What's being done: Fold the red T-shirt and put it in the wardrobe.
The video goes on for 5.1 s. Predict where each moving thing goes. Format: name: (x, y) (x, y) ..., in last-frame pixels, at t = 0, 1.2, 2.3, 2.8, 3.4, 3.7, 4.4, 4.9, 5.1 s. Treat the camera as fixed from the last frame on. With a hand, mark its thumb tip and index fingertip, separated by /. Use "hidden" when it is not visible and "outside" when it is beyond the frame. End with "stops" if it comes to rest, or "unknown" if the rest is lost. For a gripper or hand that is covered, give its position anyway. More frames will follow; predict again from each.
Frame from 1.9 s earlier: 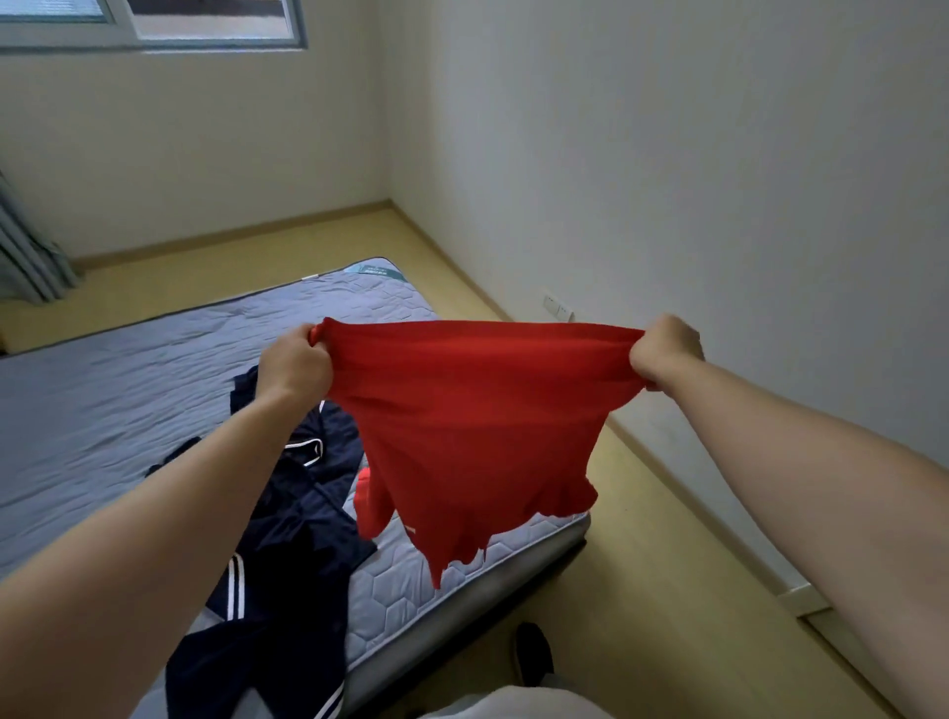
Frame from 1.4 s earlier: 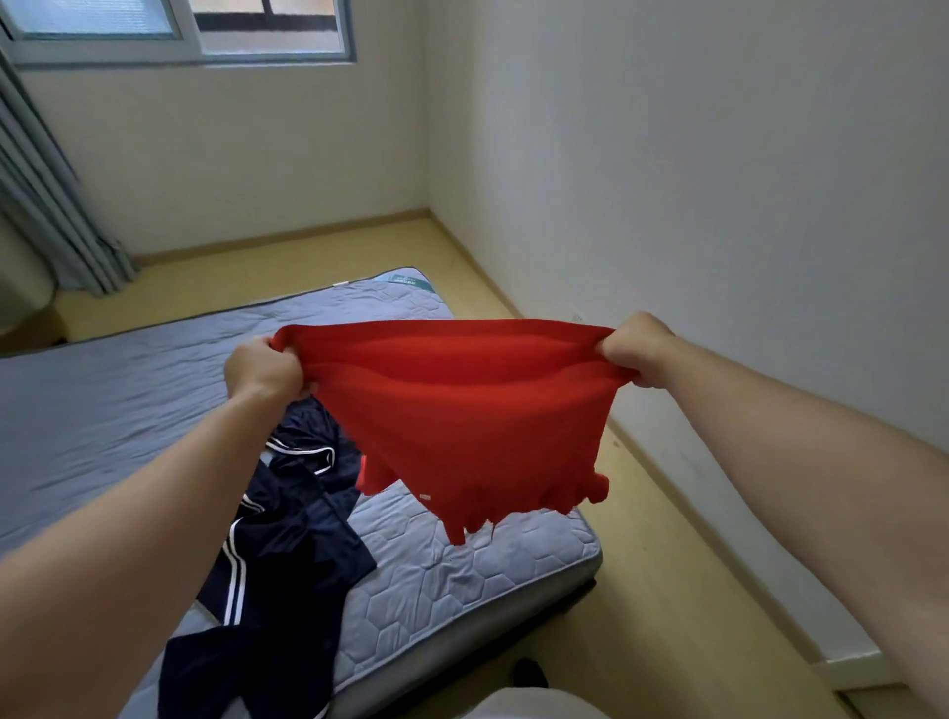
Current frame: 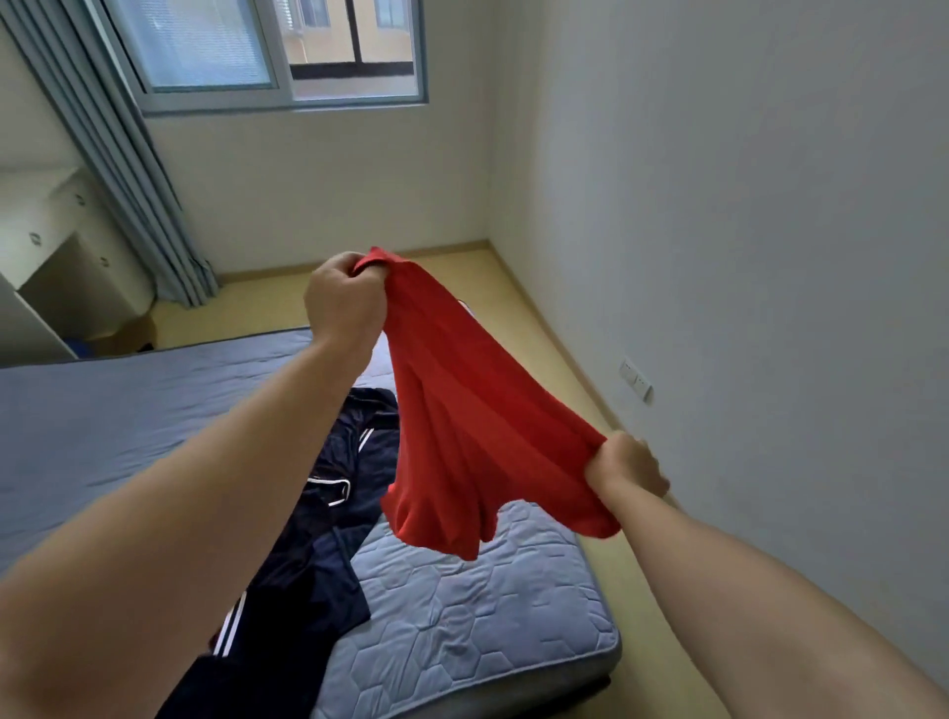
red polo T-shirt: (467, 422) (486, 494) (453, 526) (455, 570) (456, 592) (454, 567) (452, 533) (495, 540) (501, 536)
left hand: (377, 264)/(391, 276) (326, 430)/(334, 439) (345, 608)/(364, 587) outside/(378, 694) outside outside/(381, 714) (485, 513)/(488, 503) (500, 479)/(501, 479) (505, 477)/(506, 480)
right hand: (615, 459)/(614, 456) (598, 365)/(595, 369) (567, 555)/(565, 556) (577, 676)/(574, 673) (561, 714)/(578, 712) (561, 712)/(565, 700) (536, 492)/(545, 491) (534, 493)/(534, 493) (534, 501)/(535, 496)

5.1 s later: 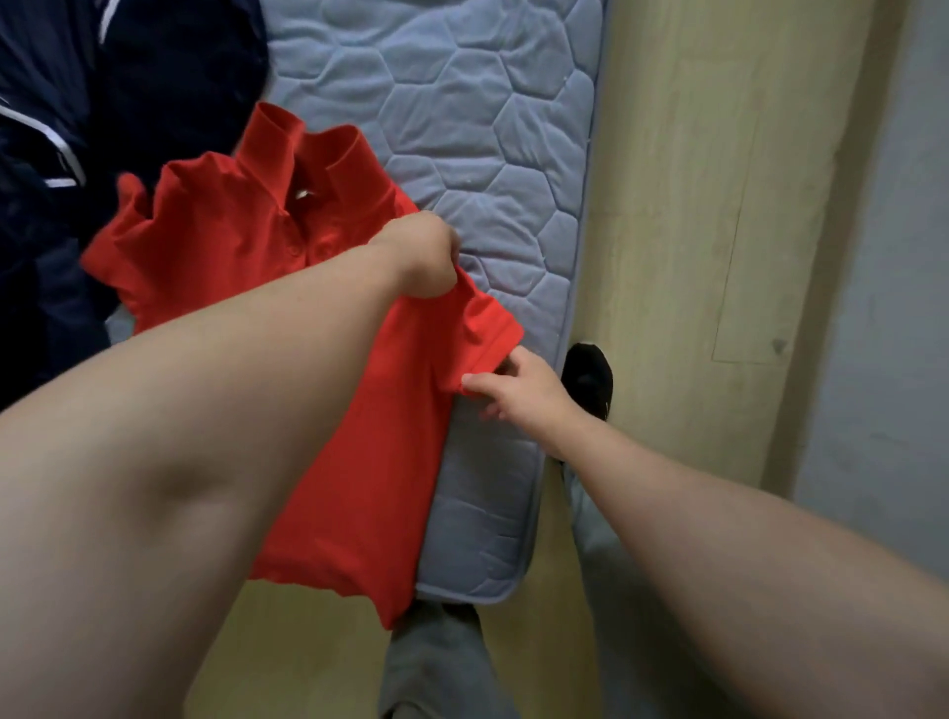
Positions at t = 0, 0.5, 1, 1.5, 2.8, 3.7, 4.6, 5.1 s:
red polo T-shirt: (371, 408) (360, 398) (371, 395) (287, 364) (271, 376) (254, 380) (259, 380) (294, 371)
left hand: (436, 270)/(447, 267) (485, 267)/(482, 263) (489, 247)/(480, 239) (517, 408)/(476, 371) (461, 398)/(448, 381) (339, 370)/(338, 397) (105, 317)/(79, 298) (172, 318)/(195, 331)
right hand: (463, 382)/(471, 368) (480, 379)/(488, 374) (501, 359)/(534, 363) (496, 322)/(522, 325) (463, 317)/(456, 280) (373, 290)/(373, 265) (157, 207)/(188, 244) (212, 223)/(205, 204)

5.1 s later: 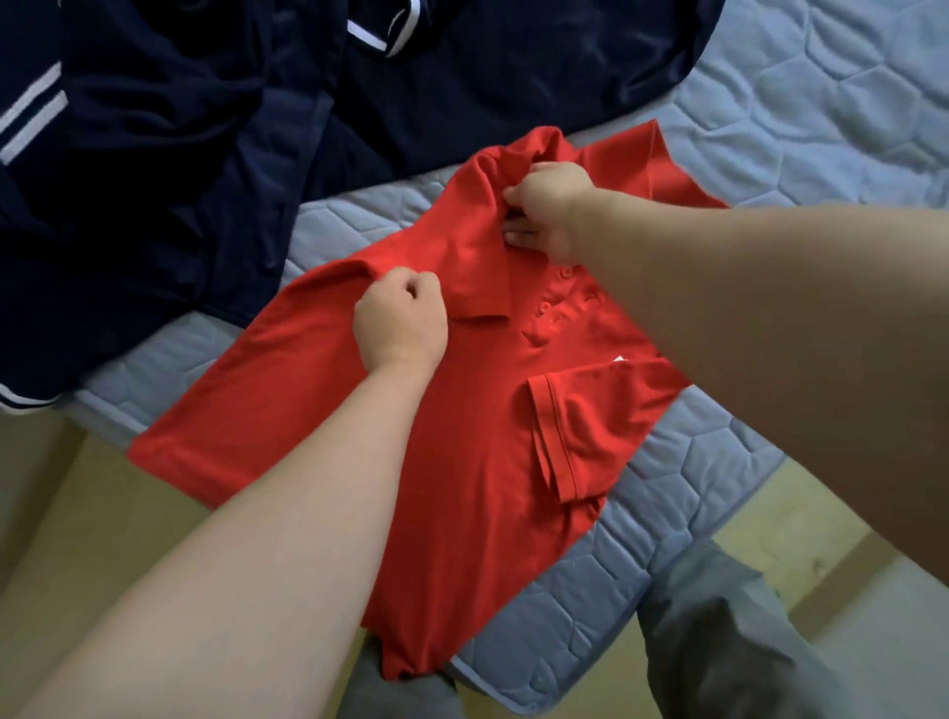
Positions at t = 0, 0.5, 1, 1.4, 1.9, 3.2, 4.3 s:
red polo T-shirt: (467, 378) (445, 367) (436, 376) (437, 376) (460, 369) (344, 473) (313, 486)
left hand: (420, 270)/(423, 292) (348, 224)/(356, 257) (426, 285)/(375, 258) (427, 286)/(380, 258) (394, 244)/(366, 210) (208, 382)/(197, 366) (199, 498)/(179, 462)
right hand: (506, 193)/(508, 169) (493, 149)/(497, 148) (466, 185)/(489, 140) (510, 184)/(496, 148) (557, 214)/(568, 184) (358, 598)/(348, 570) (354, 579)/(357, 551)

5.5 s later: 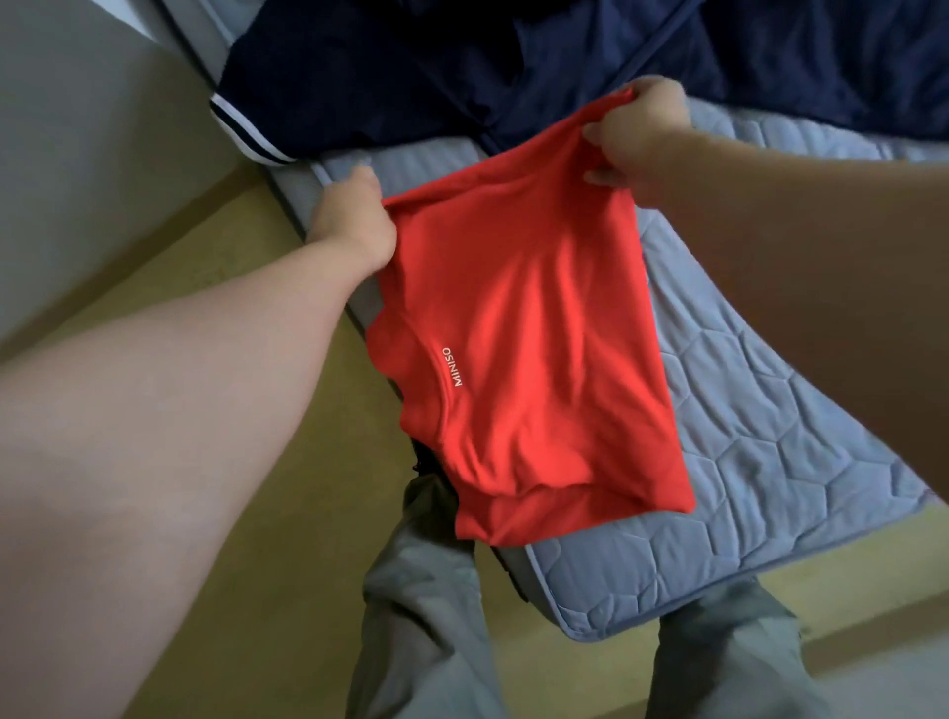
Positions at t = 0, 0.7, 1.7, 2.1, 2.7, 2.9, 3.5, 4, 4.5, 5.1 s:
red polo T-shirt: (534, 334) (535, 372) (567, 395) (561, 393) (562, 550) outside hidden hidden hidden hidden
left hand: (368, 208)/(367, 195) (435, 403)/(432, 387) (548, 369)/(545, 327) (543, 359)/(539, 341) (521, 479)/(529, 425) (407, 679)/outside unknown
right hand: (591, 136)/(604, 99) (692, 378)/(695, 361) (652, 364)/(656, 391) (597, 444)/(573, 445) (633, 635)/(645, 587) outside unknown

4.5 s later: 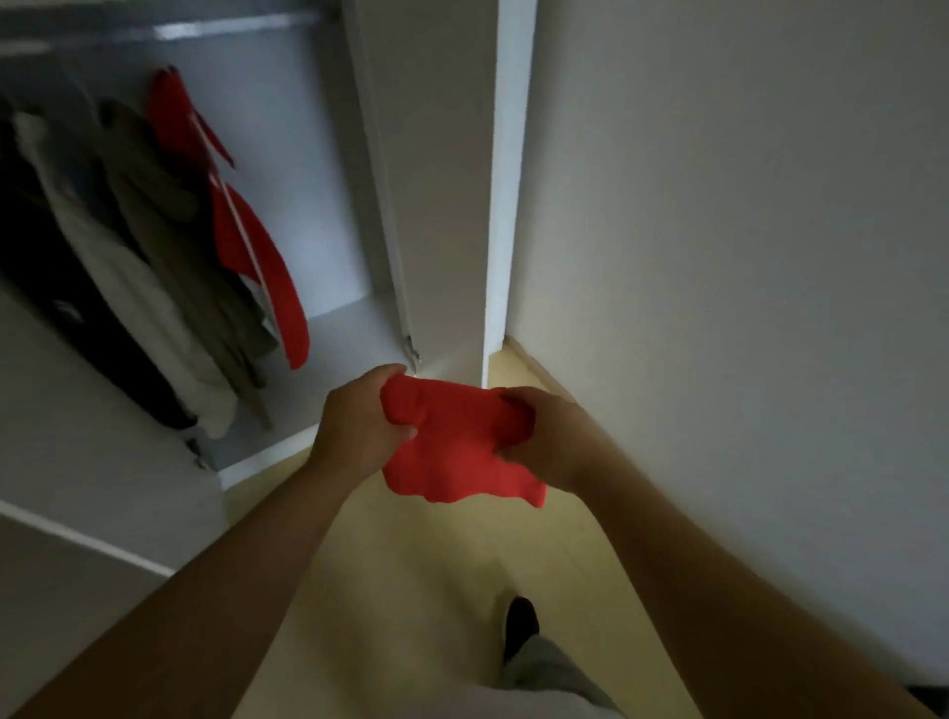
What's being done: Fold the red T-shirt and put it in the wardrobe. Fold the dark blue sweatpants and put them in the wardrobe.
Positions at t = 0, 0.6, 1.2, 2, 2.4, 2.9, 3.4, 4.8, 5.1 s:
red polo T-shirt: (457, 440) (278, 192) outside outside outside outside hidden hidden hidden
left hand: (417, 434)/(403, 368) (217, 170)/(178, 151) outside outside outside outside (368, 75)/(373, 80) outside outside
right hand: (504, 452)/(494, 393) (320, 164)/(330, 135) outside outside outside outside (406, 61)/(410, 94) outside outside

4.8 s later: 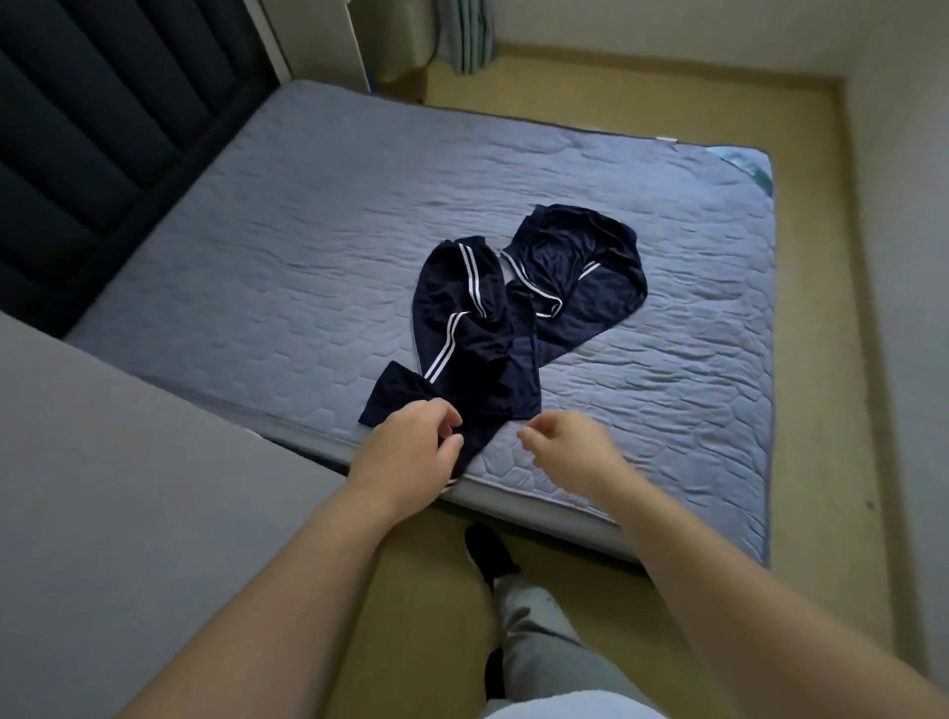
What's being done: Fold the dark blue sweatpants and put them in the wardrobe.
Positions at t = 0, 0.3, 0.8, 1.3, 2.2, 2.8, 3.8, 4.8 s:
dark blue double-striped sweatpants: (472, 341) (472, 341) (461, 336) (455, 314) (671, 389) (725, 329) (837, 369) outside
left hand: (459, 433)/(459, 421) (435, 366)/(437, 354) (414, 364)/(420, 352) (405, 266)/(409, 257) (740, 280)/(758, 308) (892, 67)/outside (842, 378)/outside unknown
right hand: (524, 430)/(526, 451) (482, 343)/(480, 346) (477, 335)/(477, 344) (456, 258)/(449, 251) (781, 191)/(698, 274) (852, 428)/outside outside unknown

